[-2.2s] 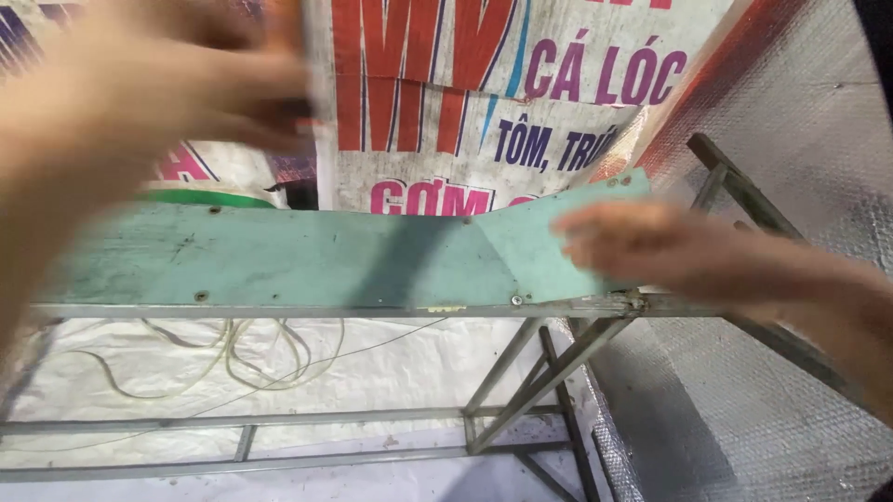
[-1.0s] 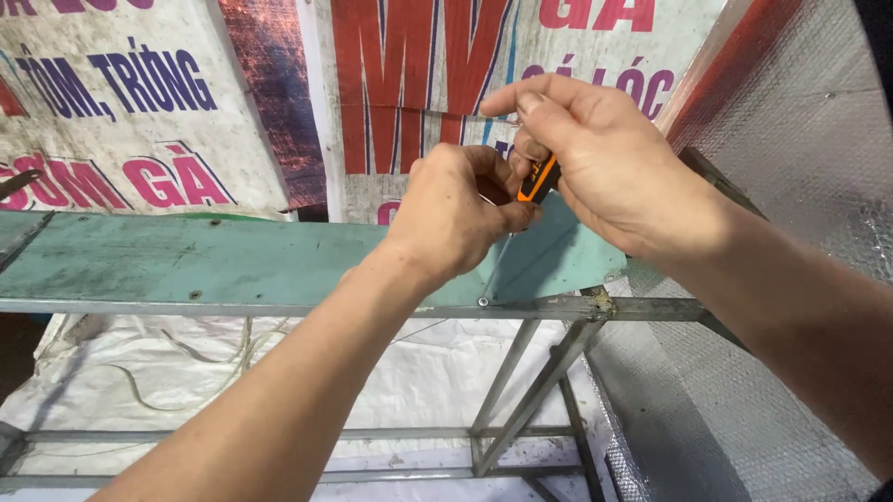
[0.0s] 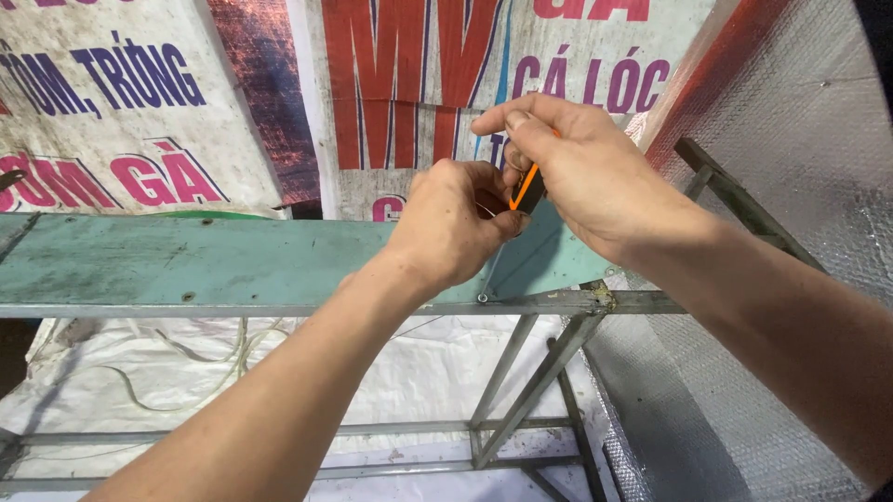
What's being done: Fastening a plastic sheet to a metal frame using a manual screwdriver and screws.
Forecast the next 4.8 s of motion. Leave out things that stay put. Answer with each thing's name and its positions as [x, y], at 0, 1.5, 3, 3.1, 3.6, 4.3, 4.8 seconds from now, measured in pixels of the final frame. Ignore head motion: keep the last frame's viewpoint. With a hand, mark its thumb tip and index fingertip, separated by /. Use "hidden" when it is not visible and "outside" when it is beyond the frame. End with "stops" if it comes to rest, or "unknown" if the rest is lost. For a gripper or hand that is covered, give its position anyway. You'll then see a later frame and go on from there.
orange and black screwdriver: [525, 198] [532, 199] [512, 214] [513, 212] [498, 217] [512, 217] [531, 215]
left hand: [518, 219]/[516, 212] [533, 223]/[516, 212] [519, 244]/[513, 245] [521, 243]/[515, 243] [512, 240]/[480, 255] [529, 238]/[507, 247] [547, 229]/[543, 238]
right hand: [514, 118]/[480, 130] [534, 158]/[487, 135] [517, 173]/[502, 160] [518, 170]/[504, 158] [494, 177]/[485, 167] [501, 80]/[492, 137] [523, 100]/[539, 145]

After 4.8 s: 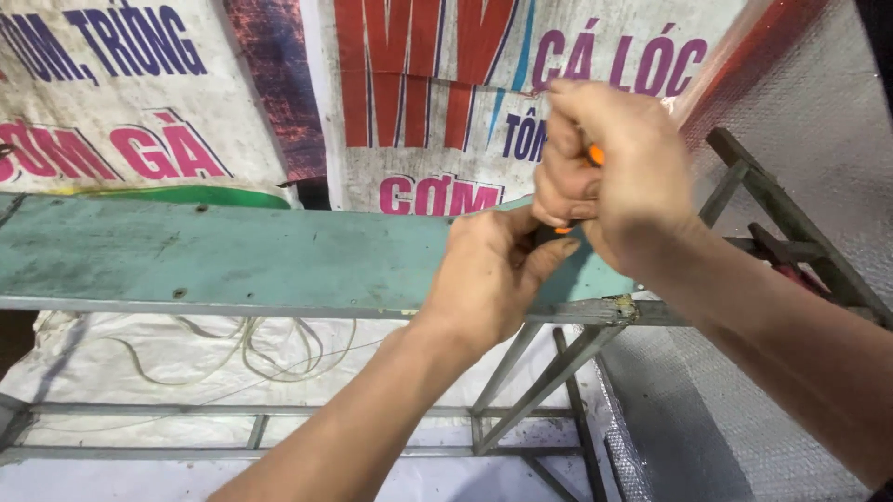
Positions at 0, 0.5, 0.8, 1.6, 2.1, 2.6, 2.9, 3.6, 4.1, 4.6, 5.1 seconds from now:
orange and black screwdriver: [561, 229] [553, 226] [538, 215] [605, 284] [612, 269] [604, 276] [594, 271] [597, 262] [583, 264] [568, 257] [546, 216]
left hand: [577, 243]/[571, 252] [570, 246]/[557, 250] [558, 240]/[552, 245] [547, 335]/[566, 355] [561, 353]/[580, 357] [535, 357]/[552, 360] [530, 364]/[547, 366] [522, 364]/[541, 370] [511, 358]/[536, 367] [554, 271]/[564, 256] [566, 256]/[550, 257]
right hand: [563, 95]/[579, 150] [549, 51]/[542, 135] [515, 68]/[550, 139] [606, 251]/[605, 274] [629, 244]/[644, 272] [615, 260]/[626, 275] [609, 252]/[627, 275] [617, 245]/[624, 262] [604, 258]/[595, 260] [567, 242]/[605, 247] [554, 231]/[574, 225]

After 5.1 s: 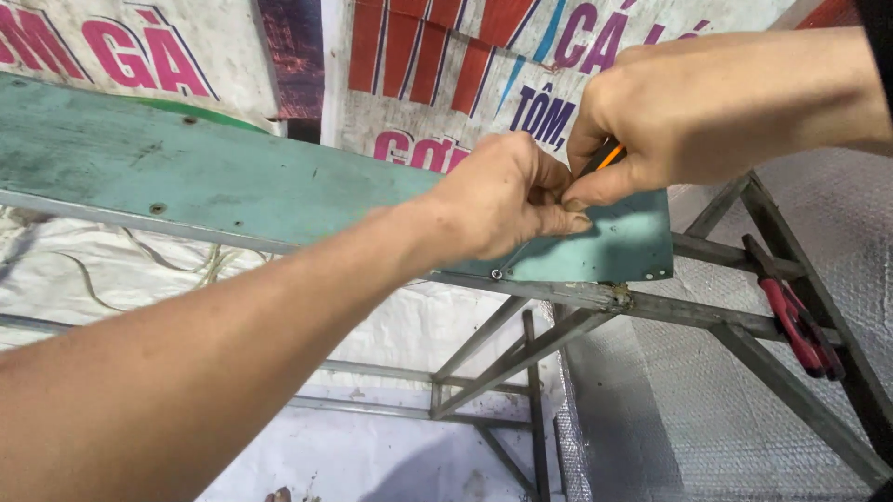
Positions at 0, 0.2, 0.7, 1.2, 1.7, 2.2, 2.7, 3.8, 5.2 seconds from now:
orange and black screwdriver: [575, 188] [570, 187] [564, 179] [559, 193] [535, 179] [777, 90] [792, 87] [773, 51] [628, 238]
left hand: [587, 234]/[570, 233] [586, 224]/[565, 233] [567, 214]/[531, 227] [562, 214]/[526, 225] [592, 177]/[590, 216] [696, 100]/[642, 14] outside [499, 16]/[515, 37] [454, 220]/[465, 222]
right hand: [585, 205]/[603, 202] [577, 214]/[578, 202] [553, 229]/[545, 177] outside/[553, 93] outside/[569, 99] outside [855, 138]/[885, 159] outside [693, 163]/[685, 232]

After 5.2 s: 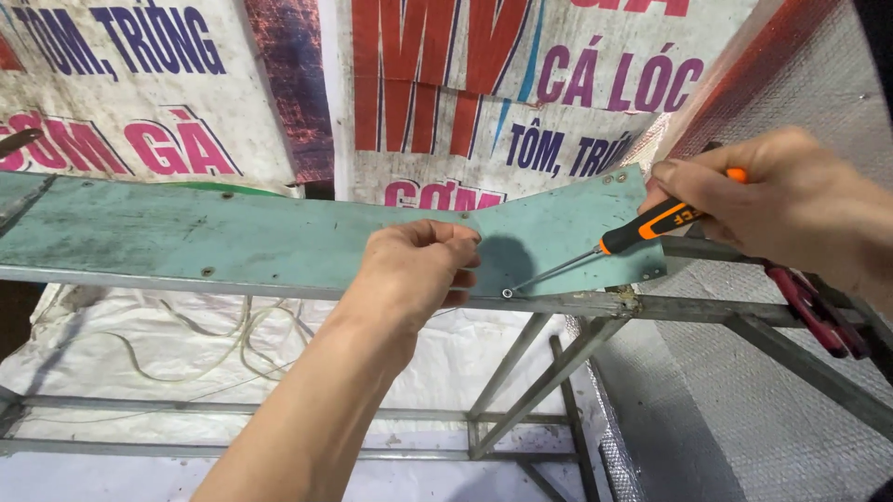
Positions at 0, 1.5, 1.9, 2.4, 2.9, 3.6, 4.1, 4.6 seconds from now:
orange and black screwdriver: [621, 240] [552, 220] [565, 207] [560, 209] [565, 190] [550, 181] [565, 191] [564, 196]
left hand: [467, 243]/[476, 244] [432, 261]/[446, 262] [434, 256]/[449, 257] [475, 235]/[481, 227] [575, 215]/[569, 217] [563, 204]/[552, 211] [572, 208]/[573, 215] unknown
right hand: [662, 168]/[669, 227] [534, 179]/[552, 213] [558, 160]/[568, 186] [558, 170]/[583, 175] [548, 147]/[572, 156] [547, 39]/[568, 111] [591, 181]/[582, 167] unknown

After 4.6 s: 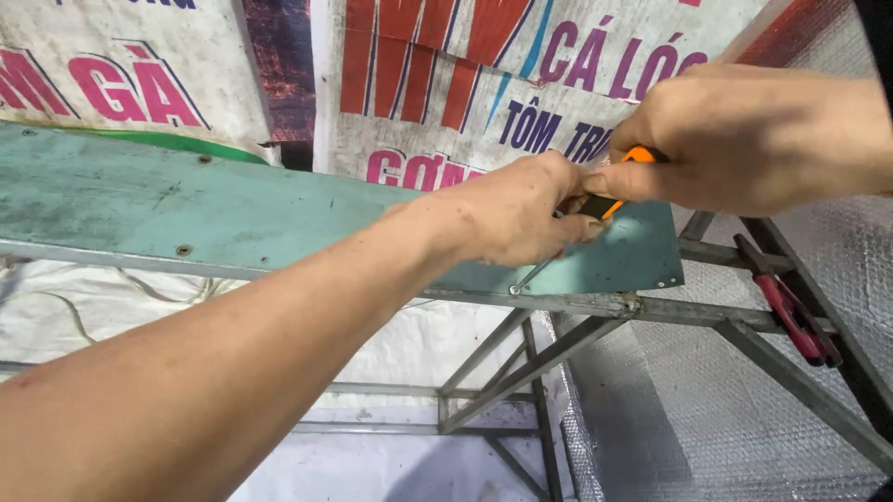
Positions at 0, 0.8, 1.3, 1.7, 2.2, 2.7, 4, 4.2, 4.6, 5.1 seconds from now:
orange and black screwdriver: [594, 200] [593, 210] [618, 215] [607, 219] [611, 194] [605, 196] [586, 193] [601, 204] [595, 194] [581, 193]

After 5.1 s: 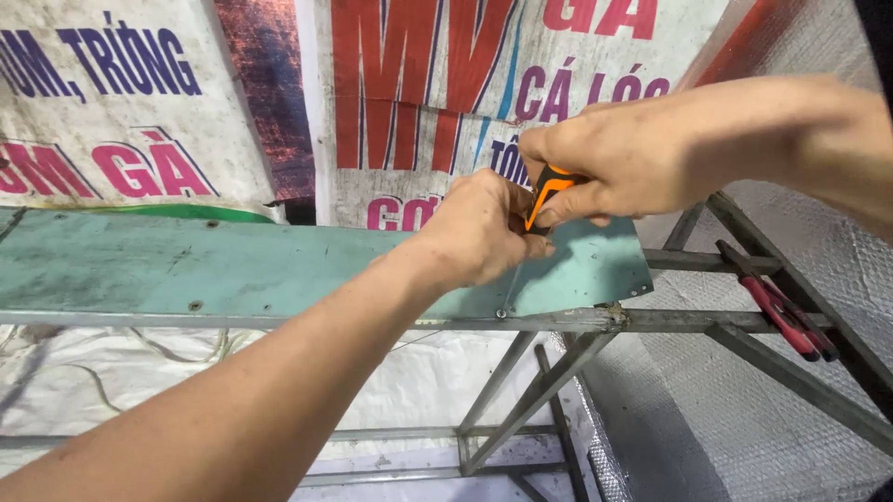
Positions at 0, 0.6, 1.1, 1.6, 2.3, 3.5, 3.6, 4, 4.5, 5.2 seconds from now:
orange and black screwdriver: [537, 218] [523, 220] [522, 212] [540, 214] [538, 218] [546, 235] [547, 237] [533, 235] [525, 235] [501, 233]
left hand: [552, 251]/[540, 241] [541, 241]/[523, 233] [538, 232]/[522, 238] [552, 240]/[529, 242] [560, 248]/[535, 232] [390, 239]/[396, 243] [402, 235]/[407, 241] [415, 230]/[420, 237] [546, 202]/[509, 155] [507, 235]/[488, 188]
right hand: [552, 222]/[560, 196] [517, 208]/[539, 181] [524, 199]/[535, 178] [549, 207]/[550, 194] [527, 208]/[581, 199] [545, 207]/[559, 199] [539, 207]/[568, 200] [543, 210]/[556, 190] [525, 198]/[547, 182] [499, 200]/[529, 191]

